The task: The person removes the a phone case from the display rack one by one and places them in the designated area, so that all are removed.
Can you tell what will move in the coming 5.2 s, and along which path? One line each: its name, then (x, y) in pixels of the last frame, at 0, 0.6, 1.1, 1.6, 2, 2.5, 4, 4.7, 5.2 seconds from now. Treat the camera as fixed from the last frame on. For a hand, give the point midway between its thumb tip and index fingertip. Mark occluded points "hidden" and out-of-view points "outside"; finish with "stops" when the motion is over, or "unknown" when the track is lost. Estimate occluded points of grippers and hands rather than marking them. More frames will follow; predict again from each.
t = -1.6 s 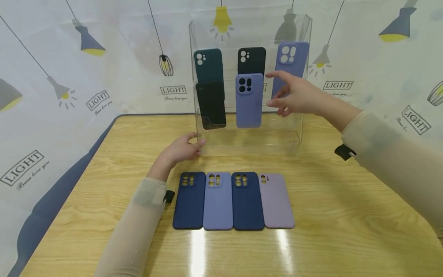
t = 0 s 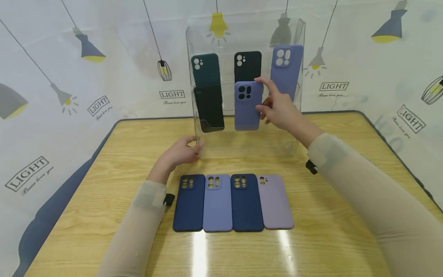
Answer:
lavender phone case: (248, 105) (249, 104) (249, 104) (265, 93) (285, 109) (304, 150) (303, 200) stops
right hand: (255, 96) (258, 95) (258, 95) (275, 84) (294, 97) (308, 133) (301, 180) (300, 172) (291, 155)

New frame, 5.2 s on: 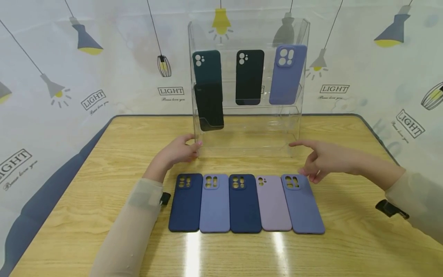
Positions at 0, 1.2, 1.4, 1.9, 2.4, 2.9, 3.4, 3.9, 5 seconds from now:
black phone case: (209, 107) (209, 107) (209, 107) (209, 107) (209, 107) (209, 109) (209, 110) (212, 108) (223, 112)
right hand: (291, 157) (240, 104) (232, 101) (218, 97) (215, 100) (217, 99) (217, 100) (220, 98) (239, 101)

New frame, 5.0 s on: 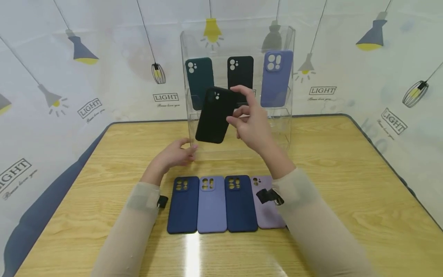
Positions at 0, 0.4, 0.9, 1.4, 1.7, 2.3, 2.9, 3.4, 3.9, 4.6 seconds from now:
black phone case: (216, 115) (247, 134) (294, 148) (324, 168) (328, 189) (325, 200) stops
right hand: (230, 104) (260, 121) (304, 135) (328, 154) (330, 168) (323, 181) stops

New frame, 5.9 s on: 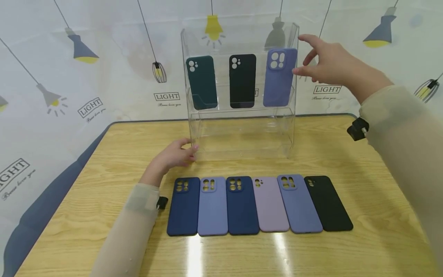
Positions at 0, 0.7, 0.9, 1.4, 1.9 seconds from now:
lavender phone case: (280, 78) (280, 78) (279, 78) (277, 78) (278, 61)
right hand: (293, 57) (292, 62) (290, 63) (286, 62) (290, 46)

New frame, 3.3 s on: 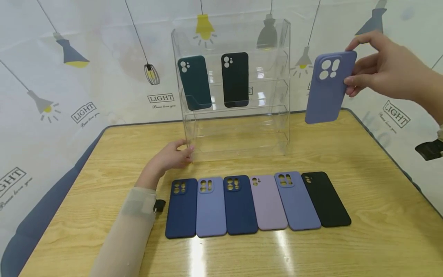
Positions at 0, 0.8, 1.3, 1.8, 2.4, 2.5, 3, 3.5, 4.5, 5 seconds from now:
lavender phone case: (330, 87) (359, 171) (360, 182) (360, 192) (355, 198) (356, 198) (356, 209) stops
left hand: (194, 144) (194, 144) (194, 145) (194, 144) (194, 144) (194, 144) (194, 144) (194, 144) (186, 114) (207, 61)
right hand: (341, 70) (350, 146) (352, 157) (351, 165) (345, 171) (345, 172) (342, 170) (290, 136) (276, 135) (277, 135)

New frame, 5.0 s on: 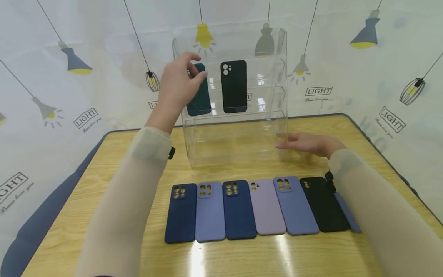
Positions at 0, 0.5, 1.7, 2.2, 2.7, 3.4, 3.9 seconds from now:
black phone case: (234, 86) (234, 86) (238, 87) (231, 65) (210, 95) (154, 169) (143, 218)
left hand: (206, 68) (227, 71) (228, 79) (218, 62) (198, 88) (150, 153) (142, 196)

